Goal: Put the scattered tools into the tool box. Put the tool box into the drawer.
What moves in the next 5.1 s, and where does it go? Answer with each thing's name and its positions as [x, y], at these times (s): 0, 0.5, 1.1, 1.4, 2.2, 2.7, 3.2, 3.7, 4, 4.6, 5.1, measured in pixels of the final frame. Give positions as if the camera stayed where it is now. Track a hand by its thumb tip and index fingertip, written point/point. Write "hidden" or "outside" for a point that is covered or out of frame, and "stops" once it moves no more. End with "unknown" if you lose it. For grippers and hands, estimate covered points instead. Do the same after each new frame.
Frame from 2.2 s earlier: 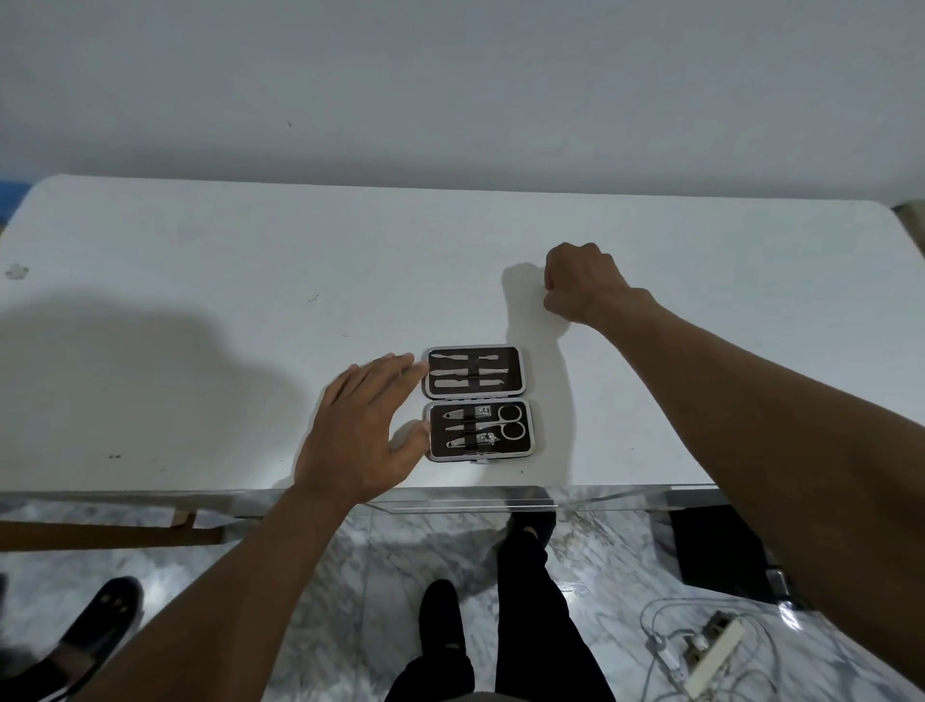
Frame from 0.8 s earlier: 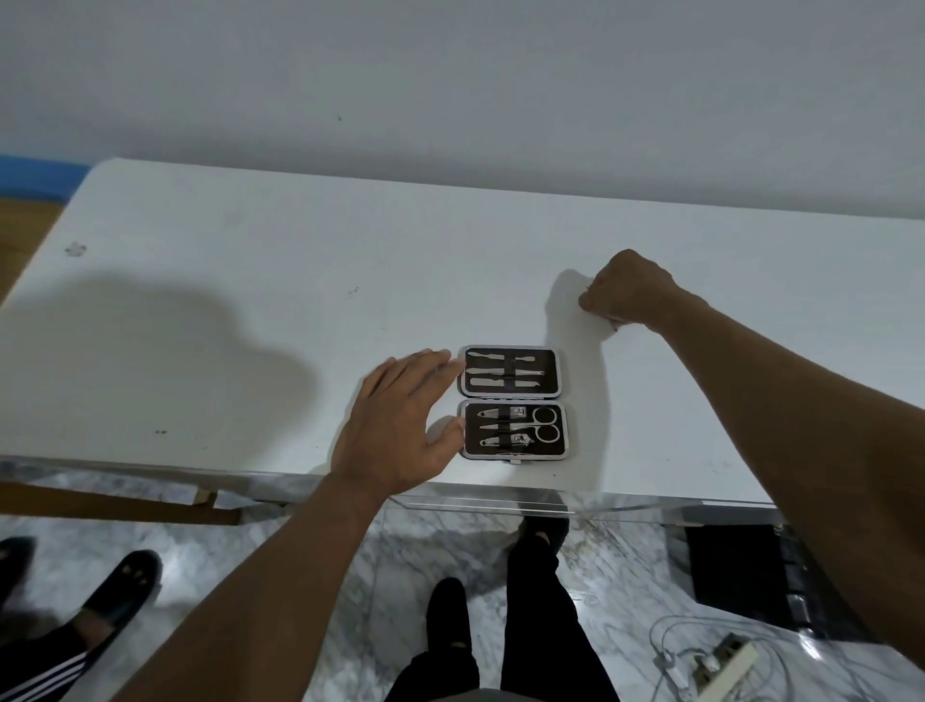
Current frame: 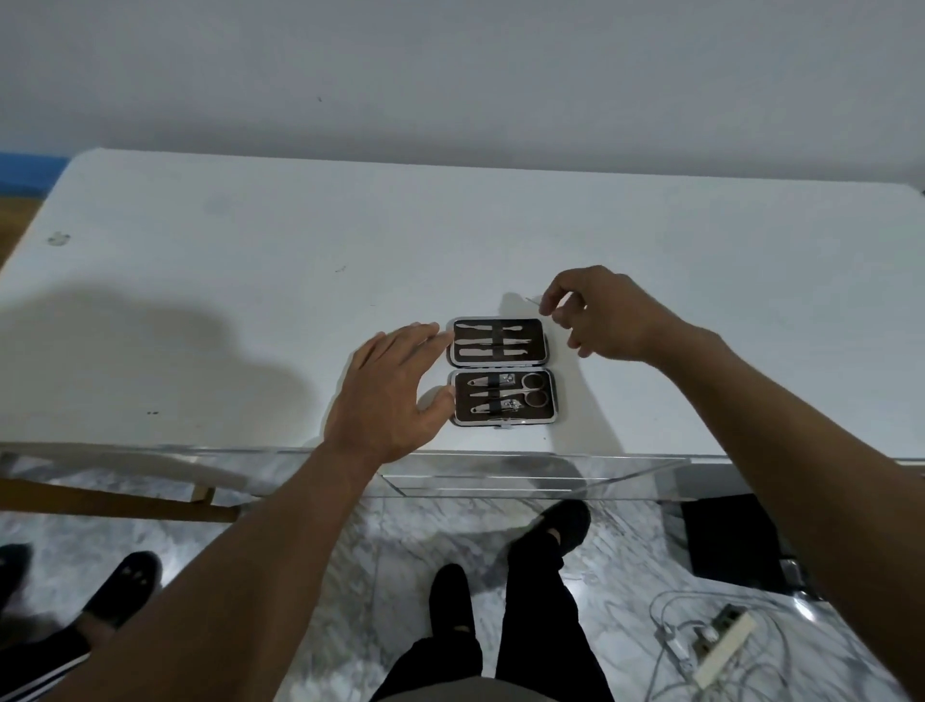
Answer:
thin metal manicure tool: [550, 310] [526, 332] [517, 332] [510, 331] [488, 330] [486, 329] [498, 332] [498, 332] [498, 332] [498, 332] hidden
left hand: [445, 387]/[445, 331] [447, 386]/[445, 332] [447, 386]/[445, 332] [447, 386]/[445, 332] [447, 385]/[444, 333] [446, 385]/[444, 332] [446, 386]/[446, 331] [450, 367]/[443, 334] [443, 369]/[450, 362] [450, 373]/[449, 343] [452, 369]/[454, 353]
right hand: [561, 310]/[546, 315] [554, 326]/[541, 331] [554, 325]/[534, 328] [551, 323]/[529, 329] [538, 323]/[512, 328] [531, 319]/[506, 323] [549, 363]/[558, 353] [568, 372]/[566, 385] [567, 375]/[563, 380] [561, 375]/[551, 326] [566, 326]/[548, 354]

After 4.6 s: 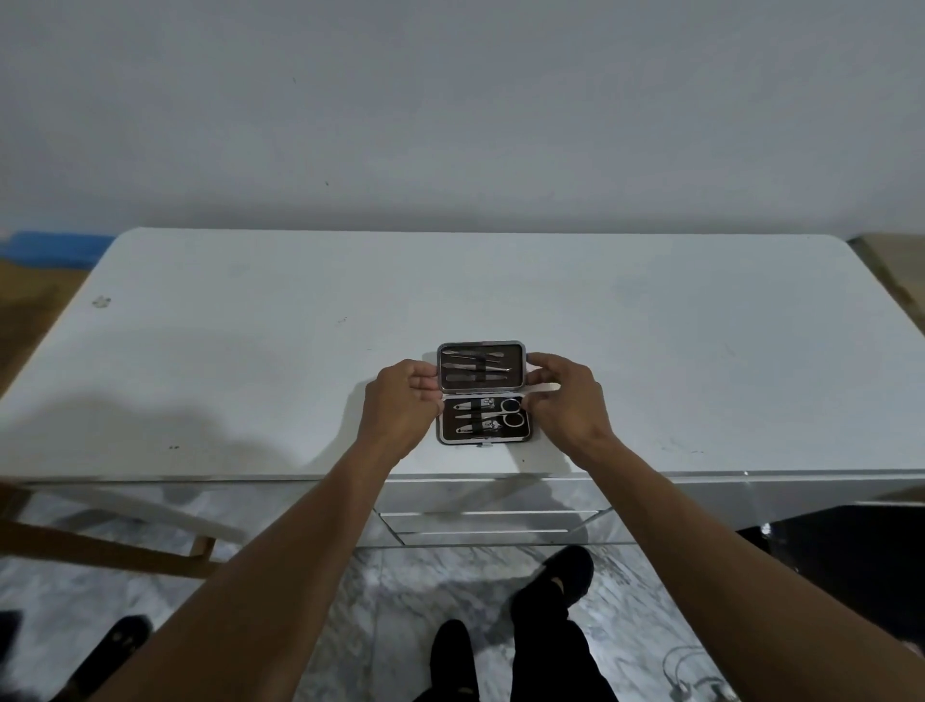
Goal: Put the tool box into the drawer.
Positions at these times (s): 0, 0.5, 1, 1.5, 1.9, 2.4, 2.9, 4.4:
white cabinet drawer: [490, 495] [490, 495] [490, 495] [490, 495] [490, 495] [498, 496] [496, 490] [508, 599]
left hand: [437, 404]/[436, 377] [438, 399]/[439, 385] [445, 405]/[441, 384] [450, 415]/[443, 397] [449, 415]/[445, 394] [458, 519]/[454, 498] [467, 545]/[442, 472] outside
right hand: [534, 402]/[524, 360] [529, 355]/[519, 382] [520, 403]/[520, 392] [517, 412]/[520, 389] [520, 414]/[520, 388] [527, 505]/[528, 481] [504, 531]/[526, 466] outside

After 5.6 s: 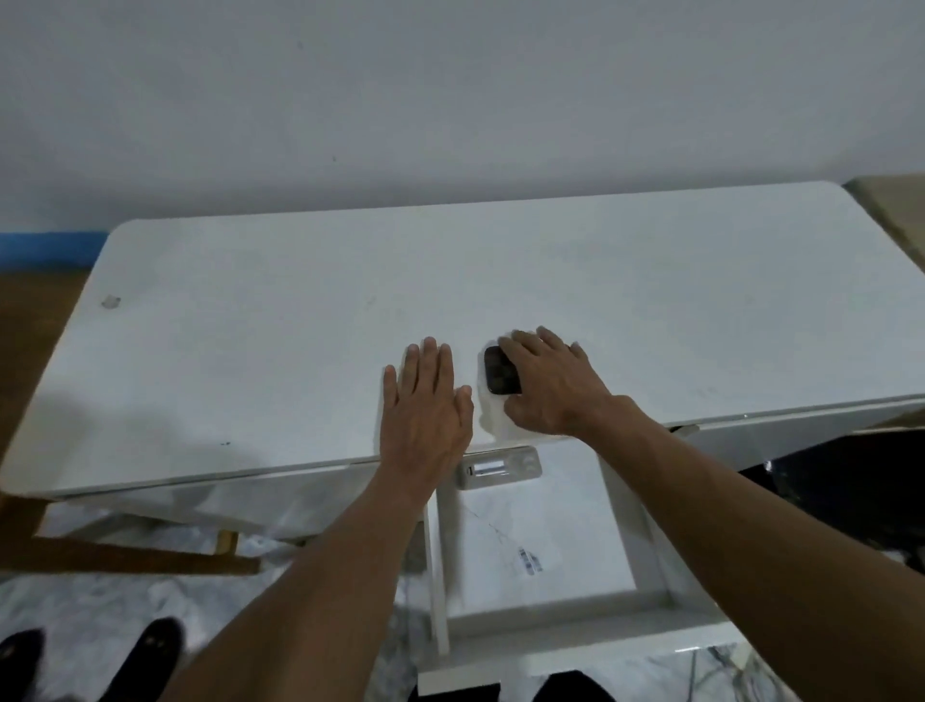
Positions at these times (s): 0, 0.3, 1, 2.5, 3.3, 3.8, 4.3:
brown checkered manicure case: [523, 368] [524, 367] [551, 476] [549, 518] [581, 591] stops
white cabinet drawer: [556, 564] [556, 564] [556, 564] [556, 564] [587, 582] [583, 585] [565, 501]
left hand: [458, 389]/[439, 358] [458, 388]/[437, 353] [470, 397]/[441, 359] [467, 398]/[440, 360] outside/[530, 648] outside/[526, 667] [528, 619]/[503, 536]
right hand: [509, 399]/[504, 340] [510, 399]/[510, 342] [547, 512]/[543, 457] [538, 521]/[544, 484] [632, 688]/[633, 616] outside/[650, 635] [623, 602]/[616, 517]

